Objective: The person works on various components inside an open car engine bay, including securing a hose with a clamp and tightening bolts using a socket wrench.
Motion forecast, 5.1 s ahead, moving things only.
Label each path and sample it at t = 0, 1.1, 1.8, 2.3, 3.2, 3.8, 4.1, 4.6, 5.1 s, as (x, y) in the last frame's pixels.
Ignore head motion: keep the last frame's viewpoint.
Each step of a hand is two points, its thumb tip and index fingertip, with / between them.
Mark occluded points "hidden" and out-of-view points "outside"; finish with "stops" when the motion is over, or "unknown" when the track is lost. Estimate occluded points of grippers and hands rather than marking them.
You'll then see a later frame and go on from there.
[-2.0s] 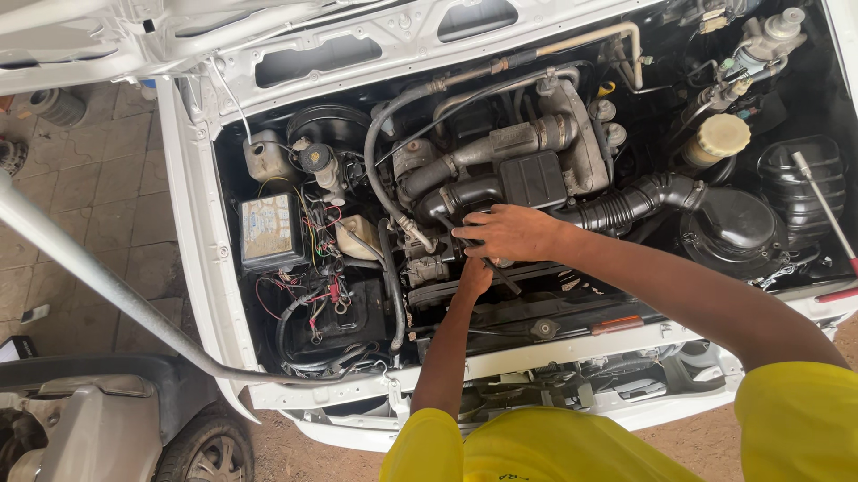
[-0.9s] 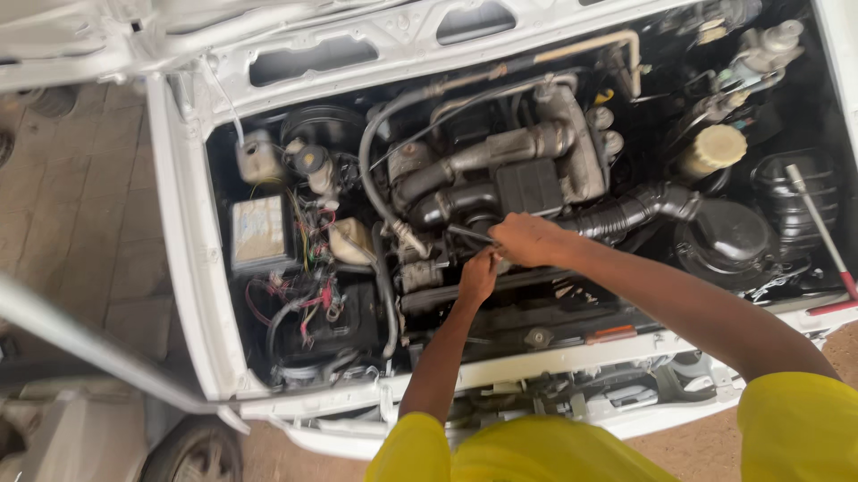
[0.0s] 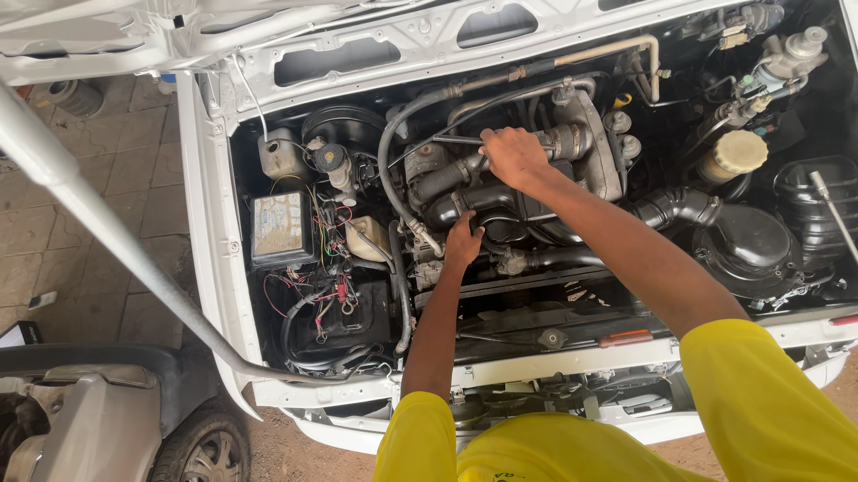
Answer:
black T-handle socket wrench: (476, 145) (482, 124) (473, 140) (477, 132) (454, 134) (469, 130) (475, 114) stops
left hand: (482, 228)/(472, 212) (475, 106)/(457, 96) (470, 119)/(461, 114) (481, 113)/(461, 110) (444, 114)/(430, 129) (461, 100)/(448, 91) (469, 88)/(458, 92) stops
right hand: (484, 151)/(494, 149) (487, 117)/(477, 107) (477, 122)/(491, 118) (488, 118)/(494, 118) (455, 112)/(463, 113) (471, 98)/(481, 108) (479, 91)/(491, 100) (480, 98)/(496, 98) (482, 97)/(502, 100)

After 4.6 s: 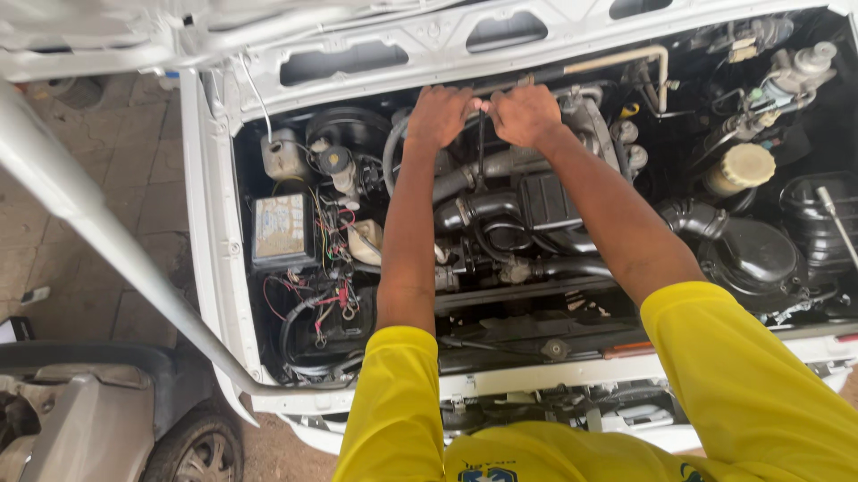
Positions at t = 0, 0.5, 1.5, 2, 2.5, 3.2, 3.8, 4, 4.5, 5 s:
black T-handle socket wrench: (481, 127) (482, 126) (482, 126) (485, 127) (485, 128) (471, 132) (483, 123) (479, 114) (471, 104) (461, 93)
left hand: (476, 102)/(465, 102) (480, 102)/(465, 99) (479, 104)/(462, 106) (483, 103)/(465, 105) (484, 105)/(465, 107) (467, 115)/(453, 128) (468, 135)/(478, 134) (466, 143)/(462, 125) (477, 147)/(476, 134) (478, 137)/(467, 124)
right hand: (487, 108)/(502, 109) (488, 107)/(508, 111) (491, 109)/(508, 105) (491, 107)/(508, 104) (493, 109)/(510, 105) (476, 113)/(478, 98) (471, 110)/(478, 116) (467, 114)/(476, 116) (466, 115)/(479, 115) (458, 107)/(470, 105)

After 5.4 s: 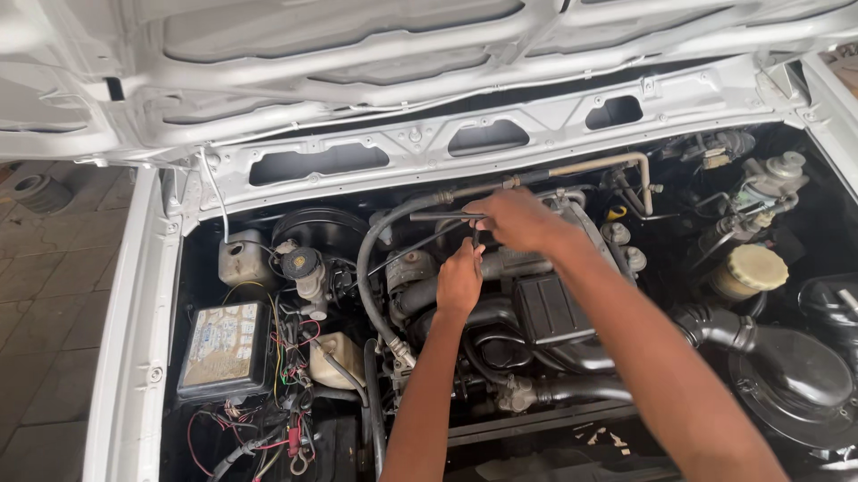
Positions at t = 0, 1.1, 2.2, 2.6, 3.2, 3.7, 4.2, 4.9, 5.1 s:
black T-handle socket wrench: (473, 225) (482, 233) (479, 241) (472, 247) (468, 246) (479, 252) (482, 263) (467, 260) (482, 262)
left hand: (478, 251)/(473, 251) (482, 277)/(472, 276) (483, 291)/(470, 286) (482, 292)/(471, 288) (481, 294)/(475, 290) (483, 301)/(472, 291) (485, 304)/(473, 297) (482, 305)/(467, 296) (480, 303)/(471, 309)
right hand: (481, 222)/(468, 211) (492, 207)/(498, 200) (485, 229)/(487, 220) (466, 229)/(507, 229) (465, 230)/(473, 229) (491, 229)/(474, 227) (474, 240)/(500, 235) (488, 243)/(477, 239) (494, 241)/(492, 236)

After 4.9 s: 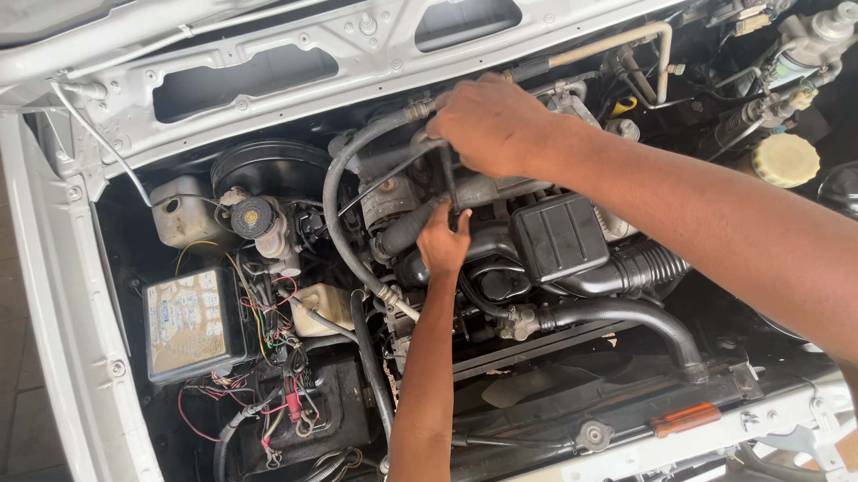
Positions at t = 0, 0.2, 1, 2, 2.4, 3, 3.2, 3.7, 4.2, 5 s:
black T-handle socket wrench: (446, 163) (464, 163) (466, 170) (452, 151) (471, 157) (475, 165) (444, 144) (462, 155) (448, 167) (449, 160)
right hand: (471, 145)/(456, 141) (478, 142)/(475, 134) (469, 148)/(464, 112) (457, 152)/(450, 126) (478, 139)/(452, 133) (474, 138)/(451, 142) (457, 132)/(443, 127) (480, 139)/(437, 129) (452, 147)/(434, 138) (458, 157)/(471, 149)

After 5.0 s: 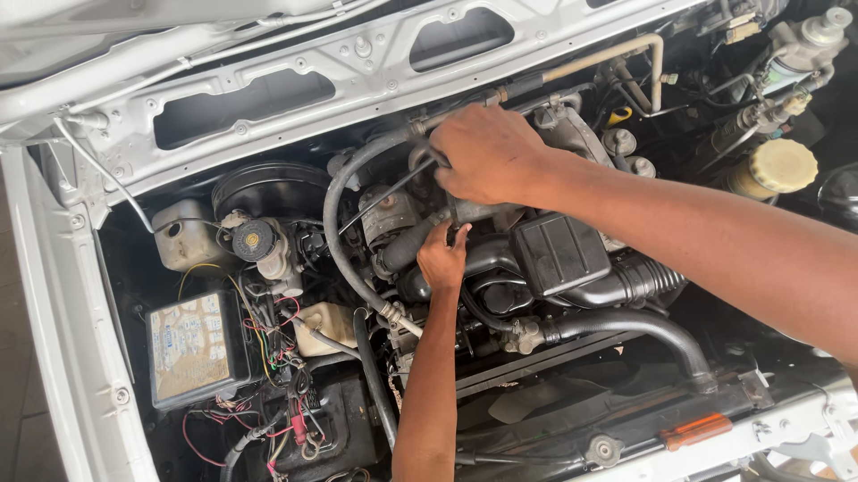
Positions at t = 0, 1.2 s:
black T-handle socket wrench: (444, 174) (480, 183)
left hand: (468, 225)/(449, 219) (444, 247)/(448, 225)
right hand: (453, 174)/(466, 165) (476, 170)/(480, 162)

